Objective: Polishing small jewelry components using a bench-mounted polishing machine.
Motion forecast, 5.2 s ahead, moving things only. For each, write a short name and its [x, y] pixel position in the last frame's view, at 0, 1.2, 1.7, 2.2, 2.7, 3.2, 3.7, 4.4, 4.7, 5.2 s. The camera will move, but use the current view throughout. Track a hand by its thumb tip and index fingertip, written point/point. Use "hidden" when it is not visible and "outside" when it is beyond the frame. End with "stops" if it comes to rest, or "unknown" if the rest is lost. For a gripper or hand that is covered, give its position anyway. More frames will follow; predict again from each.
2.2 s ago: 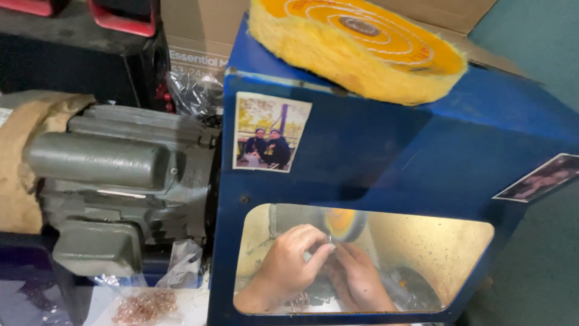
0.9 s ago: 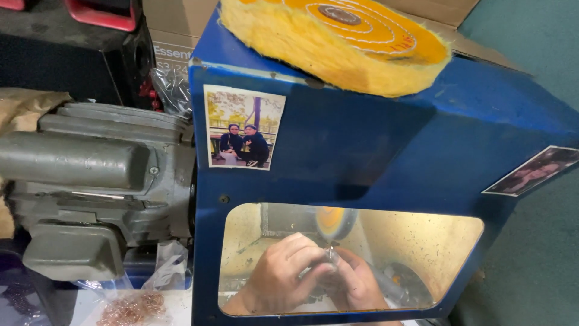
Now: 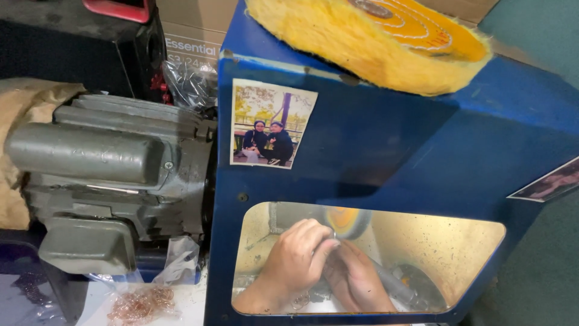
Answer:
small shiny metal ring: [334, 235] [345, 261] [332, 247] [327, 232] [330, 233] [334, 244] [332, 234] stops
left hand: [334, 239]/[329, 241] [346, 270]/[340, 263] [333, 251]/[328, 257] [331, 238]/[331, 245] [334, 238]/[332, 246] [332, 248]/[328, 254] [337, 240]/[335, 245] [337, 243]/[336, 245] [337, 243]/[335, 245] [333, 241]/[330, 245]
right hand: [334, 242]/[317, 244] [339, 258]/[331, 262] [339, 253]/[338, 251] [336, 240]/[325, 238] [339, 240]/[329, 235] [341, 248]/[332, 244] [342, 243]/[334, 240] [338, 244]/[331, 247] stops

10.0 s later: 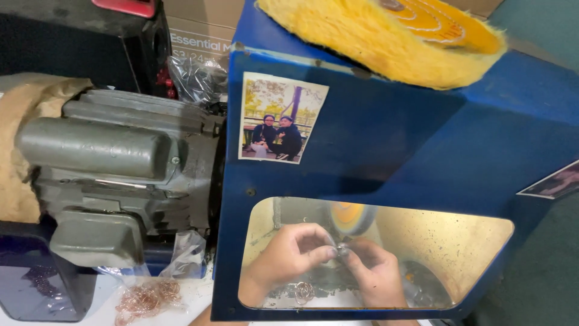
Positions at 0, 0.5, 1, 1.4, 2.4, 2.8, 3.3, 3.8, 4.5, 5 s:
small shiny metal ring: [341, 248] [335, 233] [335, 233] [342, 240] [336, 234] [350, 249] [347, 248] [339, 238] stops
left hand: [338, 249]/[335, 251] [337, 233]/[341, 245] [337, 235]/[340, 244] [338, 241]/[338, 252] [336, 237]/[343, 243] [343, 255]/[339, 254] [345, 258]/[339, 255] [337, 241]/[337, 244] [339, 247]/[337, 253] [341, 242]/[340, 250]
right hand: [341, 250]/[337, 249] [343, 241]/[332, 247] [341, 241]/[330, 242] [343, 242]/[333, 247] [347, 241]/[339, 243] [353, 255]/[348, 250] [349, 253]/[342, 249] [341, 240]/[331, 240] [347, 245]/[339, 247] [347, 242]/[337, 241]

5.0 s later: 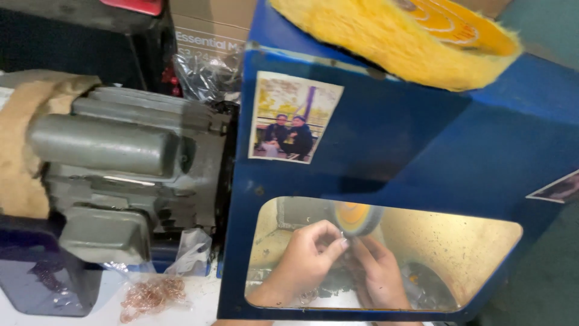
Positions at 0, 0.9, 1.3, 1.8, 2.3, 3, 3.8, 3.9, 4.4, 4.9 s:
left hand: [347, 239]/[345, 248] [347, 239]/[343, 244] [341, 246]/[338, 245] [343, 234]/[344, 238] [338, 245]/[339, 240] [343, 236]/[348, 238] [343, 236]/[345, 243] [344, 238]/[345, 245] [340, 238]/[327, 234] [342, 233]/[325, 230]

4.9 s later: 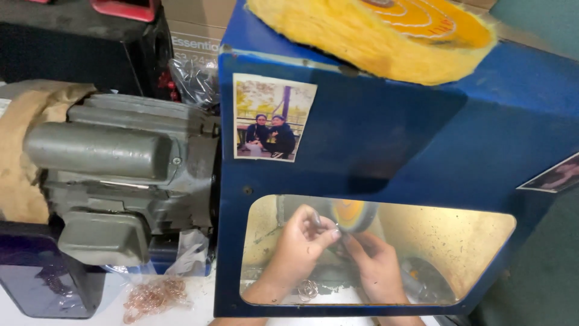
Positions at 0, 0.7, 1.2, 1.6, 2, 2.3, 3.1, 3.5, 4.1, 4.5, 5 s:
small shiny metal ring: [338, 228] [336, 232] [344, 243] [337, 242] [341, 237] [336, 230] [336, 232] [346, 236] [344, 249] [343, 247] [338, 248]
left hand: [338, 231]/[321, 228] [338, 234]/[338, 237] [336, 241]/[336, 236] [335, 236]/[336, 238] [341, 234]/[343, 244] [336, 229]/[343, 243] [336, 230]/[342, 242] [342, 233]/[346, 248] [342, 244]/[346, 248] [339, 239]/[342, 244] [336, 239]/[336, 237]
right hand: [344, 236]/[337, 236] [345, 234]/[340, 241] [345, 252]/[343, 249] [337, 254]/[334, 247] [343, 248]/[339, 243] [339, 235]/[335, 244] [341, 238]/[335, 235] [346, 243]/[340, 243] [345, 262]/[344, 259] [340, 259]/[341, 252] [337, 260]/[337, 250]

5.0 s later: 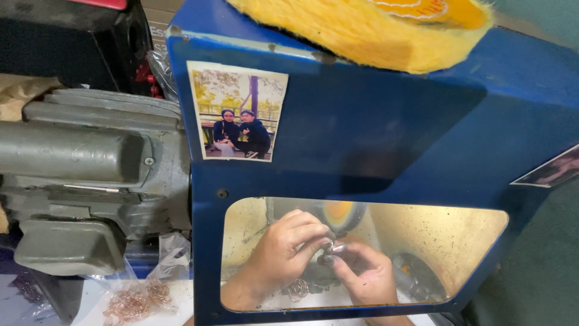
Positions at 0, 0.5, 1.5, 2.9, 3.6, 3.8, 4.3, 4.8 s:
small shiny metal ring: [331, 247] [336, 236] [333, 240] [331, 230] [334, 231] [331, 231] [328, 236] [326, 226]
left hand: [330, 239]/[329, 237] [334, 241]/[335, 236] [327, 240]/[327, 243] [329, 230]/[332, 247] [330, 231]/[333, 231] [326, 229]/[328, 229] [321, 237]/[320, 241] [324, 228]/[327, 231]
right hand: [330, 259]/[331, 249] [336, 244]/[335, 238] [336, 245]/[333, 238] [338, 240]/[334, 242] [339, 235]/[330, 233] [335, 233]/[328, 231] [332, 244]/[331, 239] [329, 235]/[324, 231]

